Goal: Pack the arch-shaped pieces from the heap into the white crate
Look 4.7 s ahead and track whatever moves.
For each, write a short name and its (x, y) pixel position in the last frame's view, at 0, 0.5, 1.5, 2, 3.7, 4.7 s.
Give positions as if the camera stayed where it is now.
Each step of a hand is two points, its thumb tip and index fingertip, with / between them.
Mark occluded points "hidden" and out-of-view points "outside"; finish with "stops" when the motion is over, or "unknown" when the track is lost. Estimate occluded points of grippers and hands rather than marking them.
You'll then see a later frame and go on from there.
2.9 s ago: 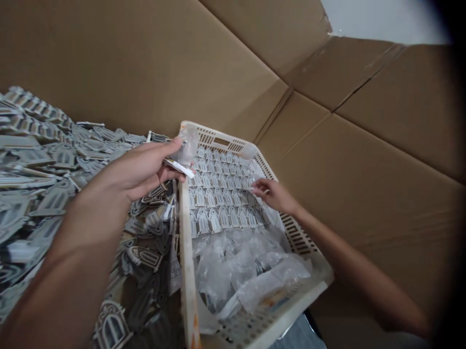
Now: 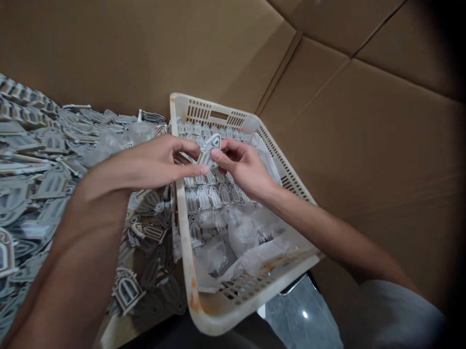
white arch-shaped piece: (209, 152) (209, 228) stops
white arch-shaped piece: hidden hidden hidden hidden (167, 149) (233, 219)
left hand: (204, 162)/(201, 151) (152, 122)/(154, 125) (26, 90)/(31, 84) (55, 105)/(59, 104) unknown
right hand: (204, 151)/(215, 158) (210, 224)/(215, 216) (152, 190)/(131, 172) (161, 186)/(151, 176) (166, 140)/(183, 153) (235, 232)/(247, 227)

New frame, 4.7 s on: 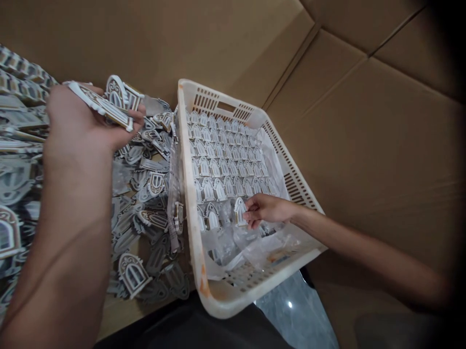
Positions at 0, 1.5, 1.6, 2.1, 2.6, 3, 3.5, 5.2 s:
white arch-shaped piece: (240, 211) (228, 214) stops
white arch-shaped piece: hidden (205, 117) (206, 118) (244, 165) (238, 208) (235, 208) (238, 211) (238, 211)
white arch-shaped piece: (124, 95) hidden hidden (190, 115) (192, 116) (198, 118) (213, 138) (249, 208)
white arch-shaped piece: (98, 105) (175, 133) (177, 132) (158, 122) (165, 125) (171, 132) (190, 154) (229, 136)
left hand: (95, 86)/(100, 85) (189, 115)/(189, 112) (190, 114)/(189, 111) (168, 94)/(170, 100) (183, 112)/(193, 108) (192, 126)/(198, 115) (216, 143)/(214, 134) (220, 147)/(230, 125)
right hand: (240, 224)/(250, 220) (197, 132)/(187, 128) (196, 132)/(188, 130) (245, 170)/(252, 175) (240, 196)/(242, 196) (240, 209)/(239, 202) (217, 138)/(225, 132) (223, 141)/(228, 157)

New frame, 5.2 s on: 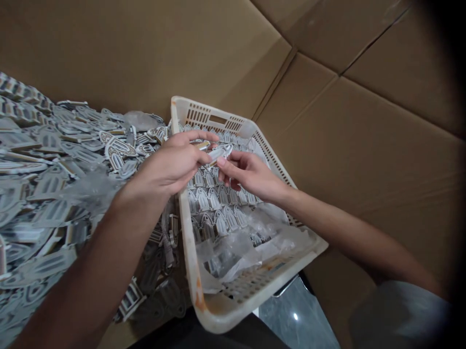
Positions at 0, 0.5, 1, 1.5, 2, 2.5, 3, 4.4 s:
white arch-shaped piece: (218, 153) (253, 198) (251, 214) stops
white arch-shaped piece: hidden (174, 130) (193, 144) (224, 153) (261, 192) (260, 212) hidden hidden
left hand: (212, 161)/(220, 141) (188, 133)/(189, 120) (205, 139)/(200, 135) (221, 157)/(219, 153) (212, 143)/(214, 147) (191, 131)/(193, 131) (100, 78)/(120, 97) outside
right hand: (213, 157)/(220, 170) (254, 201)/(264, 205) (254, 217)/(254, 211) (233, 185)/(232, 179) (260, 194)/(267, 195) (262, 215)/(264, 207) (234, 188)/(241, 188) (122, 169)/(101, 142)

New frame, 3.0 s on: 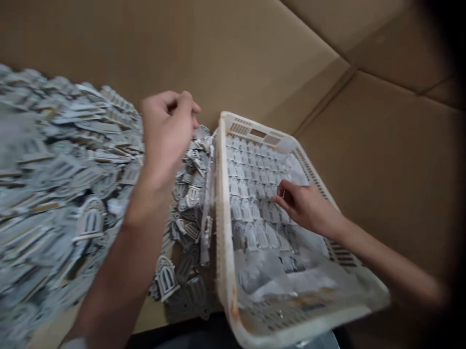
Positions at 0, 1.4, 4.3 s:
left hand: (191, 99)/(201, 113) (95, 96)/(107, 99) (193, 113)/(212, 111)
right hand: (273, 201)/(280, 202) (174, 167)/(163, 143) (299, 220)/(303, 220)

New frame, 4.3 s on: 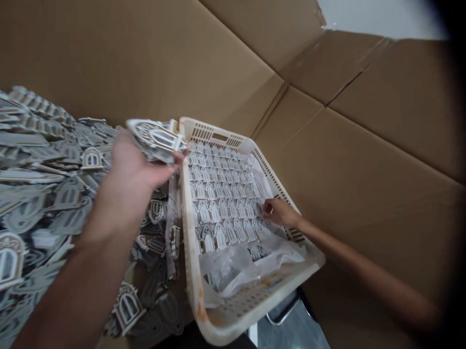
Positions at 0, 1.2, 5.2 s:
white arch-shaped piece: (154, 138) (157, 147) (213, 160)
left hand: (140, 123)/(162, 121) (144, 130)/(150, 130) (204, 149)/(210, 145)
right hand: (261, 214)/(265, 213) (269, 207)/(276, 210) (221, 163)/(216, 150)

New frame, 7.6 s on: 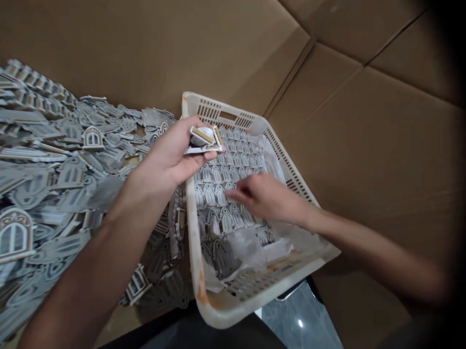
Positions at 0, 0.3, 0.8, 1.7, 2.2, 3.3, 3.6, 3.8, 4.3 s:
white arch-shaped piece: (218, 138) (232, 144) (251, 172) (245, 225) (238, 247) stops
white arch-shaped piece: (202, 149) (214, 163) (206, 155) (198, 148) (200, 148) (236, 168) (265, 148) (262, 192) hidden
white arch-shaped piece: (202, 136) (214, 152) (206, 147) (197, 138) (198, 139) (225, 172) (233, 175) (221, 161) (221, 161)
left hand: (210, 127)/(209, 116) (226, 143)/(233, 132) (216, 139)/(218, 127) (209, 134)/(203, 120) (217, 135)/(211, 115) (248, 155)/(246, 152) (242, 165)/(242, 147) (226, 154)/(227, 139) (227, 153)/(227, 141)
right hand: (225, 196)/(244, 207) (226, 152)/(234, 148) (253, 173)/(254, 171) (251, 229)/(257, 228) (244, 254)/(251, 256) (235, 159)/(239, 156) (270, 152)/(273, 147) (266, 194)/(267, 184) unknown

